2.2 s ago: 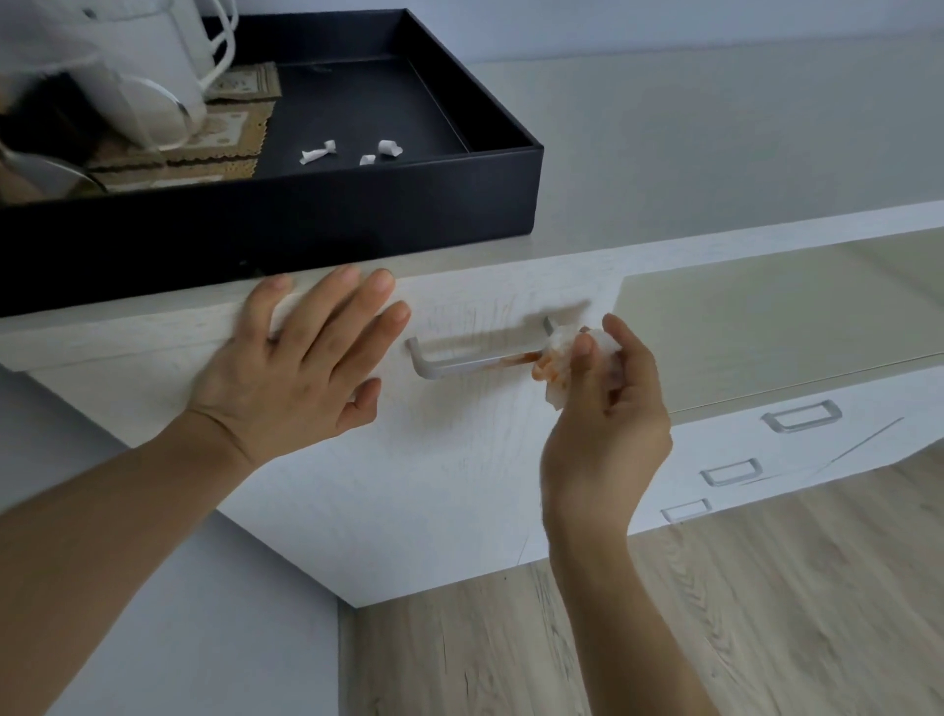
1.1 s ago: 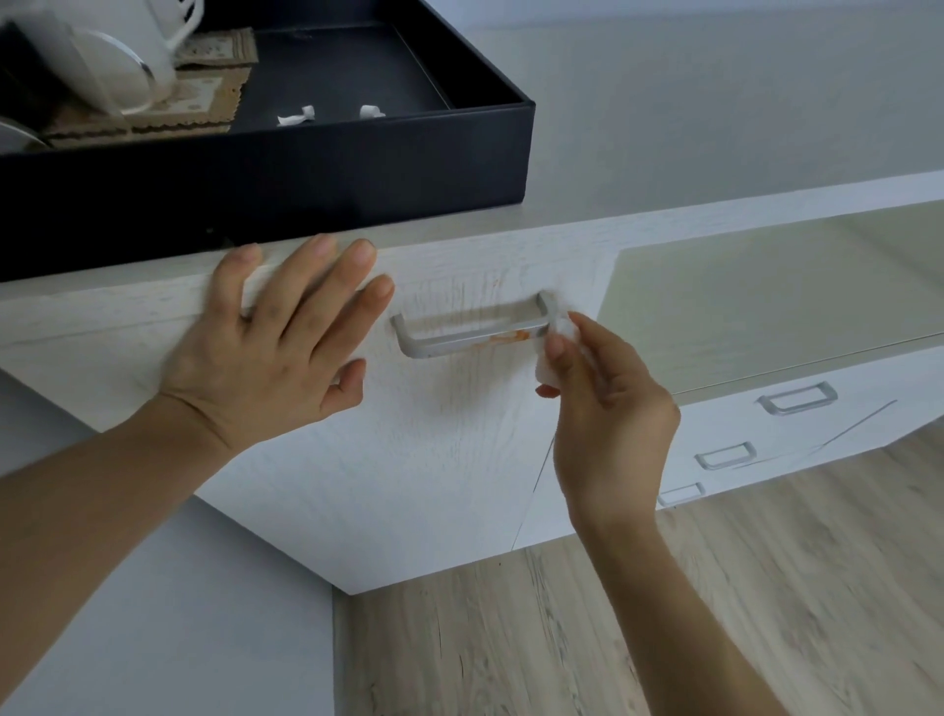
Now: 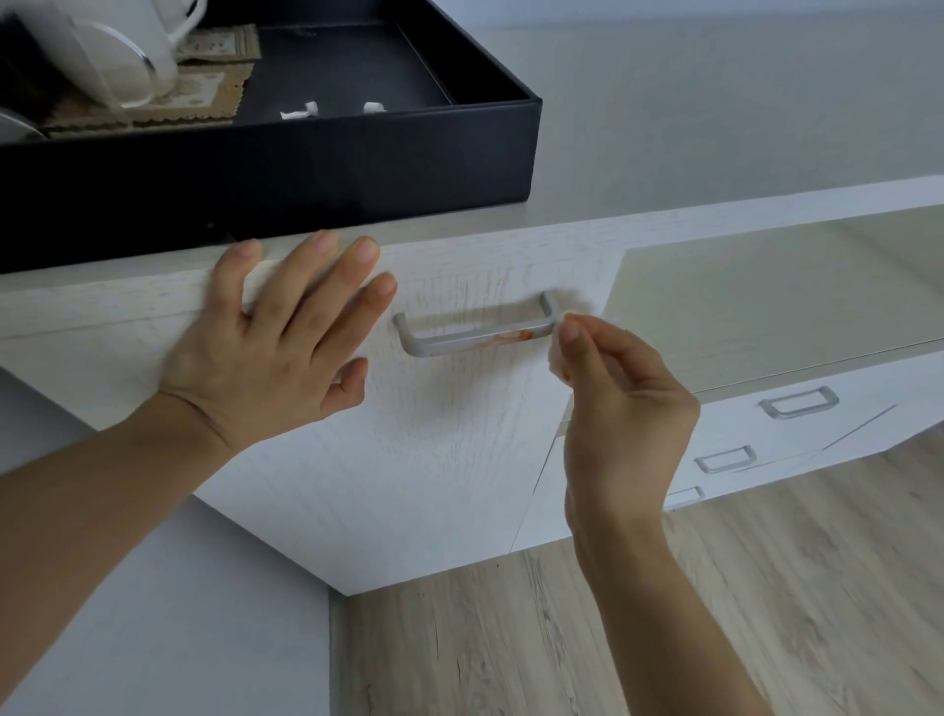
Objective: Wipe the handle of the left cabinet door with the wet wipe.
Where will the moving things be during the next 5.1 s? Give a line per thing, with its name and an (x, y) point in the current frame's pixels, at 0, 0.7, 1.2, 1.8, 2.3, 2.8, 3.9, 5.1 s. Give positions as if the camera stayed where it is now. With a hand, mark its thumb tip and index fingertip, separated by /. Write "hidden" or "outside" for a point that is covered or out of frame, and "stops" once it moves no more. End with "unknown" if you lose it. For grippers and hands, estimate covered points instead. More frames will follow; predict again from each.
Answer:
white wet wipe: (561, 351) (562, 378) (565, 357) (534, 368) (520, 361) (517, 366) (465, 386) (422, 380)
left hand: (363, 330)/(372, 245) (360, 327)/(373, 240) (364, 328)/(386, 253) (362, 332)/(387, 263) (362, 333)/(387, 264) (363, 335)/(390, 265) (365, 338)/(392, 267) (303, 342)/(319, 268)
right hand: (563, 323)/(563, 318) (540, 353)/(552, 342) (545, 331)/(556, 309) (523, 348)/(532, 326) (523, 345)/(521, 320) (507, 358)/(521, 334) (451, 366)/(465, 346) (410, 343)/(419, 369)

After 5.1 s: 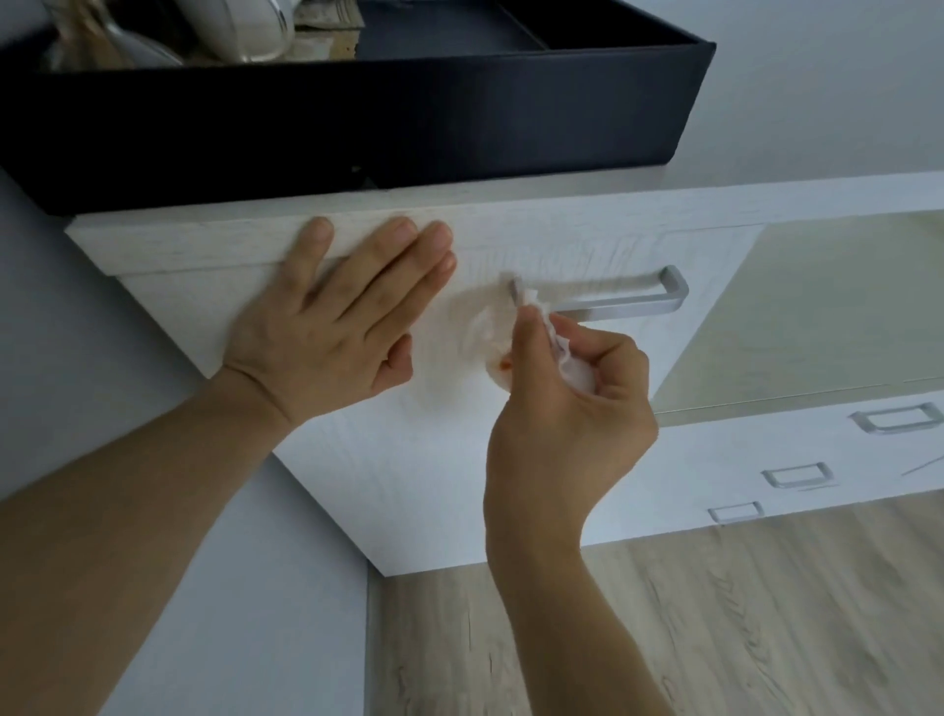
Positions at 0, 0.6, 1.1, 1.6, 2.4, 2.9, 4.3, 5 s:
white wet wipe: (543, 348) (691, 299) (673, 307) (549, 337) outside hidden hidden hidden
left hand: (404, 307)/(441, 228) (405, 309)/(444, 229) (405, 309)/(442, 227) (404, 312)/(438, 229) outside unknown
right hand: (531, 310)/(543, 335) (702, 269)/(694, 261) (689, 280)/(682, 280) (554, 311)/(563, 289) outside unknown

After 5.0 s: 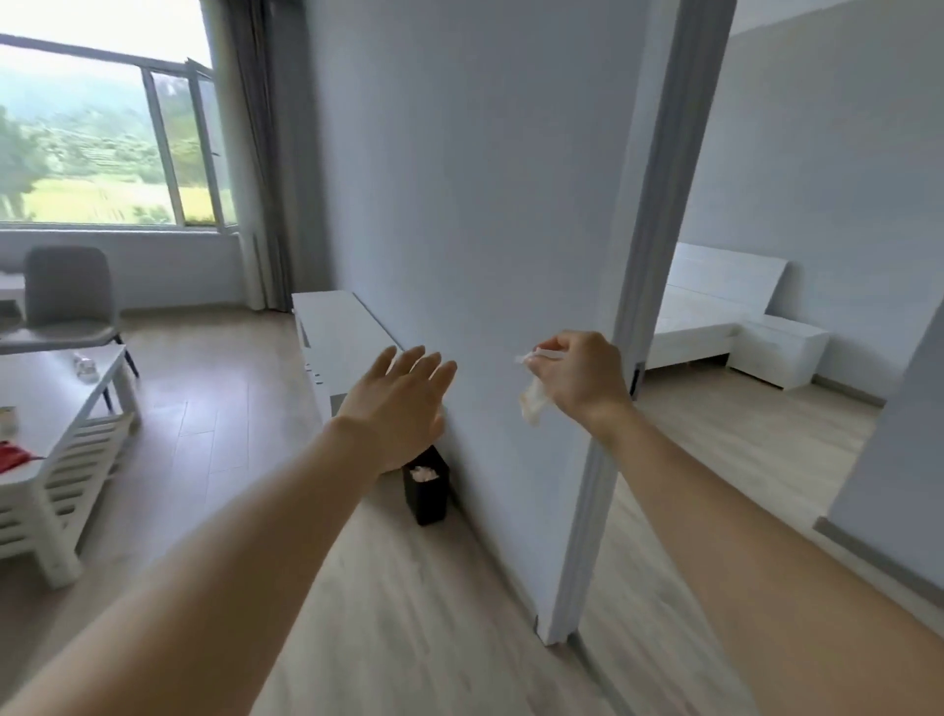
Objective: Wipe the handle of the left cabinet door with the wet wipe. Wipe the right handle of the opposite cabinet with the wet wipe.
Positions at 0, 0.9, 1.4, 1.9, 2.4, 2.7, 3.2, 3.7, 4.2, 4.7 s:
white wet wipe: (534, 387) (273, 270) (260, 252) (271, 263) (307, 280) (319, 302) (314, 357) (313, 372) (314, 380) (319, 383)
left hand: (448, 403)/(456, 344) (237, 279)/(245, 256) (224, 255)/(230, 240) (247, 259)/(256, 247) (291, 279)/(302, 271) (307, 305)/(319, 301) (311, 358)/(321, 354) (323, 376)/(320, 365) stops
right hand: (529, 355)/(534, 356) (269, 255)/(273, 255) (256, 241)/(260, 242) (271, 255)/(274, 255) (308, 274)/(310, 275) (322, 297)/(324, 298) (319, 353)/(320, 353) (315, 369)/(315, 366) (314, 379)/(316, 378) (318, 382)/(321, 381)

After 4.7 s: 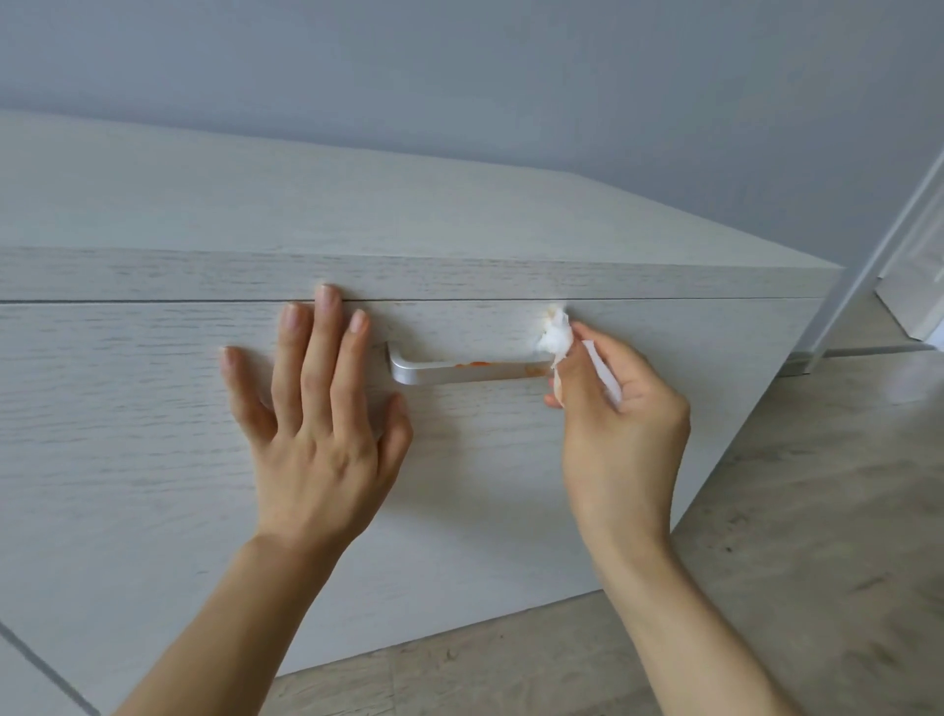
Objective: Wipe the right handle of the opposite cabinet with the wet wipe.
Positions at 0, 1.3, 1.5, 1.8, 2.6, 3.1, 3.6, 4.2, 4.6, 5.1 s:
white wet wipe: (568, 347) (571, 380) (575, 387) (571, 377) (556, 396) (567, 388) (568, 390) (531, 396) (560, 390) (545, 388)
right hand: (570, 341)/(560, 320) (566, 349)/(551, 349) (568, 355)/(554, 381) (566, 347)/(556, 339) (536, 369)/(536, 356) (555, 366)/(547, 356) (553, 372)/(561, 342) (517, 375)/(528, 351) (541, 364)/(555, 336) (525, 361)/(532, 333)

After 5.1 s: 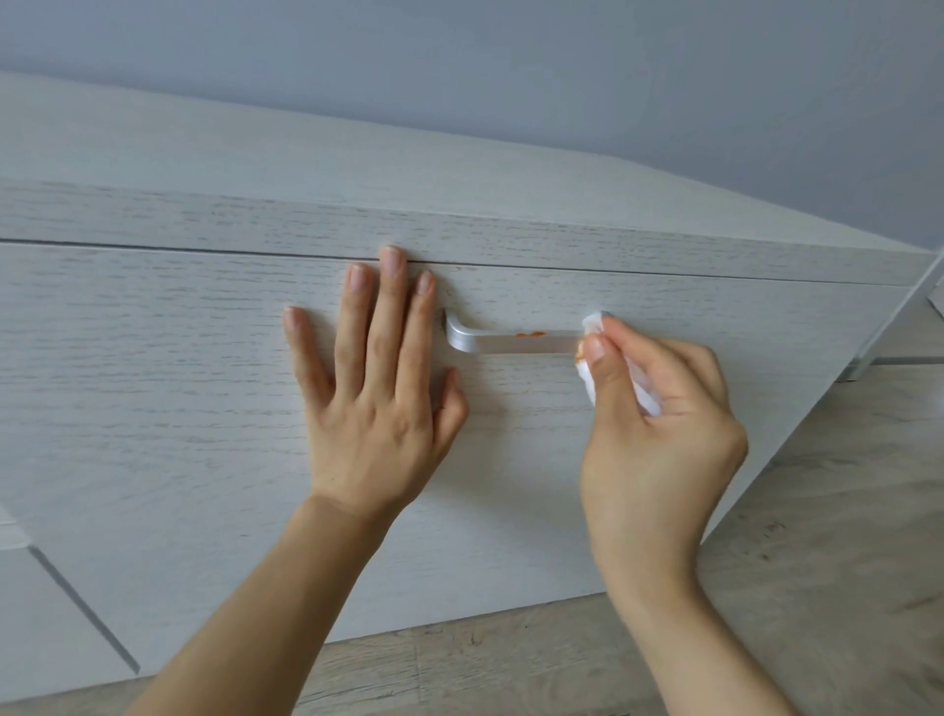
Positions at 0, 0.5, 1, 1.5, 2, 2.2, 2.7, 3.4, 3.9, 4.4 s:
white wet wipe: (609, 363) (599, 364) (560, 363) (510, 365) (548, 381) (488, 372) (606, 391) (618, 387) (491, 382) (278, 391)
left hand: (432, 353)/(402, 264) (417, 360)/(400, 273) (413, 378)/(402, 295) (397, 389)/(396, 317) (396, 392)/(394, 322) (402, 391)/(396, 321) (398, 390)/(393, 320) (398, 391)/(388, 313) (315, 414)/(321, 334) (165, 484)/(185, 385)
right hand: (589, 334)/(599, 304) (579, 341)/(582, 314) (533, 338)/(534, 315) (489, 341)/(501, 316) (538, 342)/(550, 318) (445, 335)/(445, 338) (614, 339)/(615, 339) (604, 338)/(610, 336) (481, 336)/(483, 340) (260, 340)/(266, 338)

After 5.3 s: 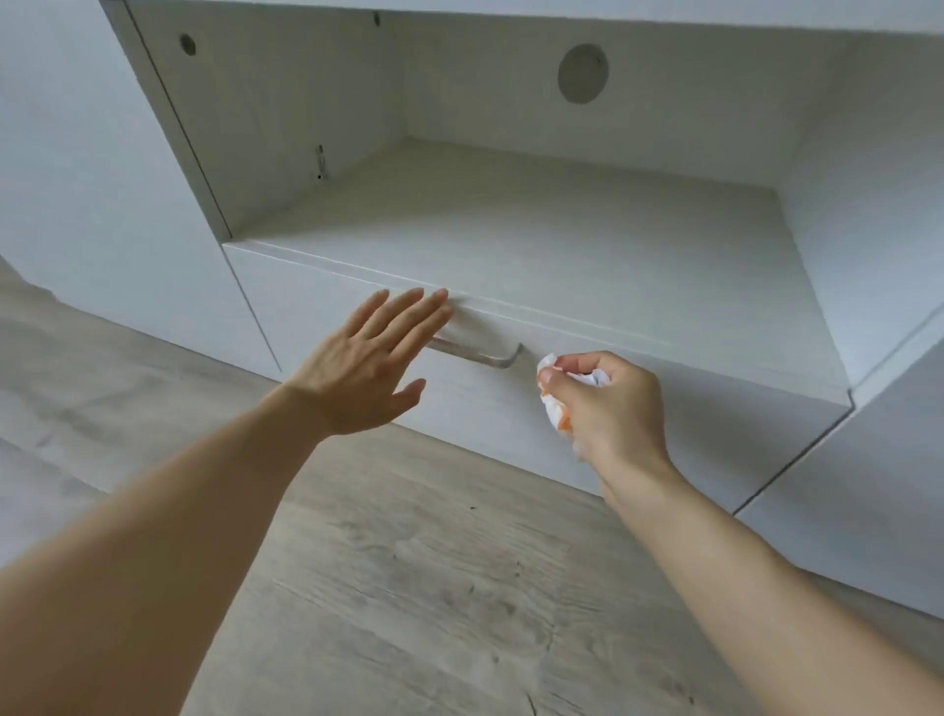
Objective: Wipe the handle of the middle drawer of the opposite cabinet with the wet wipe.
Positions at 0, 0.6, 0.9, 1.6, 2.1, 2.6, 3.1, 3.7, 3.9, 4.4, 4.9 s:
white wet wipe: (563, 390) (516, 376) (526, 383) (491, 391) (490, 387) (500, 373) (508, 341) (490, 357) (497, 373) (467, 378) (495, 368)
left hand: (418, 376)/(438, 301) (432, 365)/(409, 285) (442, 370)/(411, 286) (451, 358)/(415, 284) (448, 357)/(413, 284) (446, 354)/(413, 282) stops
right hand: (542, 364)/(546, 376) (516, 345)/(512, 340) (526, 358)/(525, 357) (508, 363)/(504, 367) (493, 363)/(497, 363) (497, 341)/(501, 344) (490, 341)/(501, 329) (490, 348)/(502, 337) (503, 357)/(517, 340) (476, 352)/(482, 338) (501, 365)/(508, 350)

